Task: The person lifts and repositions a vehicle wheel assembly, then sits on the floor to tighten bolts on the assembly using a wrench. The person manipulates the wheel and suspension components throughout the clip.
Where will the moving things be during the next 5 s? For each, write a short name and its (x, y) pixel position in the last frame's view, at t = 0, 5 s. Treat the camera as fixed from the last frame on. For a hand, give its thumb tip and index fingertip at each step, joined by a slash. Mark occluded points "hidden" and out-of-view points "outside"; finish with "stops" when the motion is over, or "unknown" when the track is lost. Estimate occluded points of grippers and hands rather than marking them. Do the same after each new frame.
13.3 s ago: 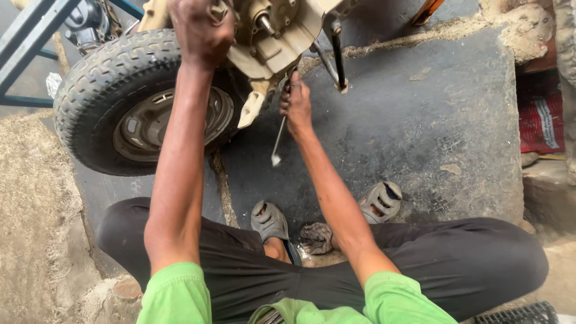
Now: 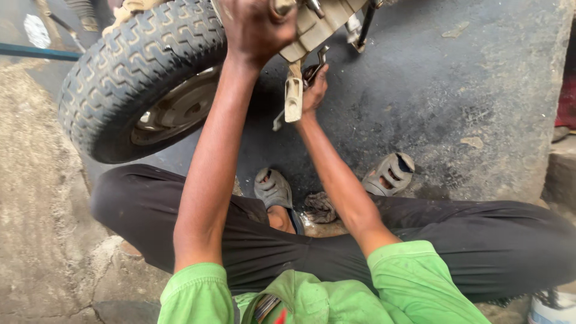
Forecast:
wheel and engine assembly: (207, 54) (234, 65)
left hand: (290, 2)/(278, 2) outside
right hand: (329, 67)/(310, 75) (315, 146)/(310, 133)

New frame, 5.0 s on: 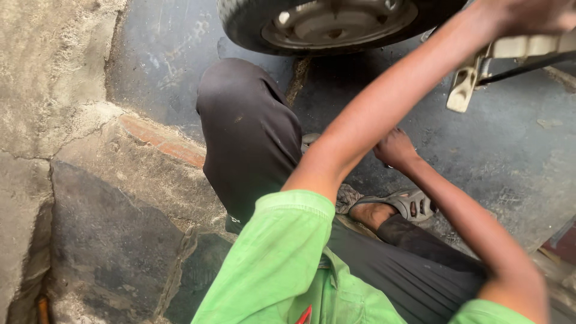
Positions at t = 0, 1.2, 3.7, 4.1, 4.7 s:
wheel and engine assembly: (387, 22) (410, 39) hidden (358, 31) (366, 8)
left hand: outside (463, 53)/(497, 19) unknown
right hand: (375, 142)/(376, 128) (382, 100)/(381, 95) (427, 78)/(411, 76) (456, 91)/(438, 89) (467, 100)/(461, 97)

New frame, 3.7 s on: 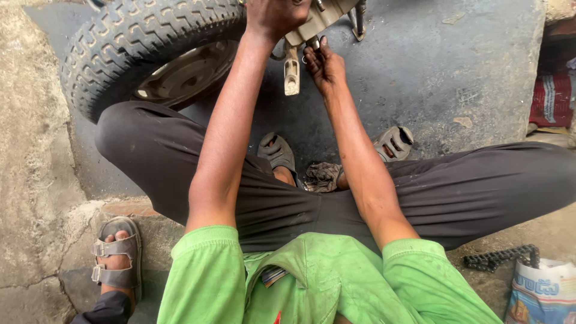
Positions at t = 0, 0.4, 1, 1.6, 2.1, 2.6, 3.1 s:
wheel and engine assembly: hidden (223, 23) (233, 9) (224, 10) (241, 7) outside outside
right hand: (325, 37)/(313, 43) (353, 33)/(344, 41) (369, 36)/(364, 37) (345, 62)/(352, 58) outside outside outside

